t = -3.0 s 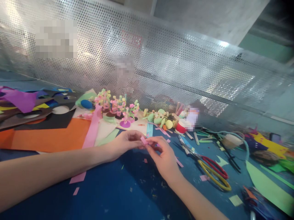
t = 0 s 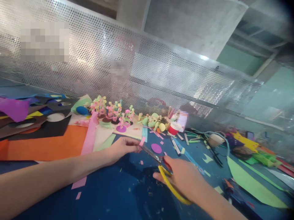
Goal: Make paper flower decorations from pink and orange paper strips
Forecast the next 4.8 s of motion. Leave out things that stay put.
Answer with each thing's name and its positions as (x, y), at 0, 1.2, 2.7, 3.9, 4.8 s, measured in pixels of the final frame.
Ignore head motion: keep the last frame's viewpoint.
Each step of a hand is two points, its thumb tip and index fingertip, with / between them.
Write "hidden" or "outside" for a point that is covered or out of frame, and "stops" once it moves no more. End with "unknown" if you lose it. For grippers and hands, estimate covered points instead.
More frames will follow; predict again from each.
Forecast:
small pink paper strip: (142, 142) (140, 146) (145, 151) (143, 151) (143, 154)
scissors with red and yellow handles: (165, 170) (192, 156) (194, 164) stops
left hand: (140, 149)/(145, 148) (142, 147)/(144, 146) (145, 154)/(148, 150) (144, 156)/(148, 150) (142, 160)/(146, 152)
right hand: (156, 174)/(167, 170) (186, 155)/(193, 164) (146, 152)/(148, 150) (146, 153)/(144, 152) (144, 158)/(143, 155)

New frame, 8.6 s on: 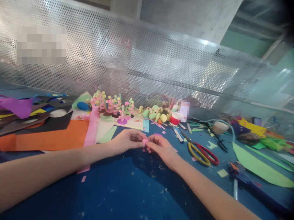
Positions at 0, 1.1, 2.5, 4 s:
left hand: (146, 145)/(147, 141) (146, 143)/(147, 141) (146, 142)/(148, 140) (145, 138)/(146, 144)

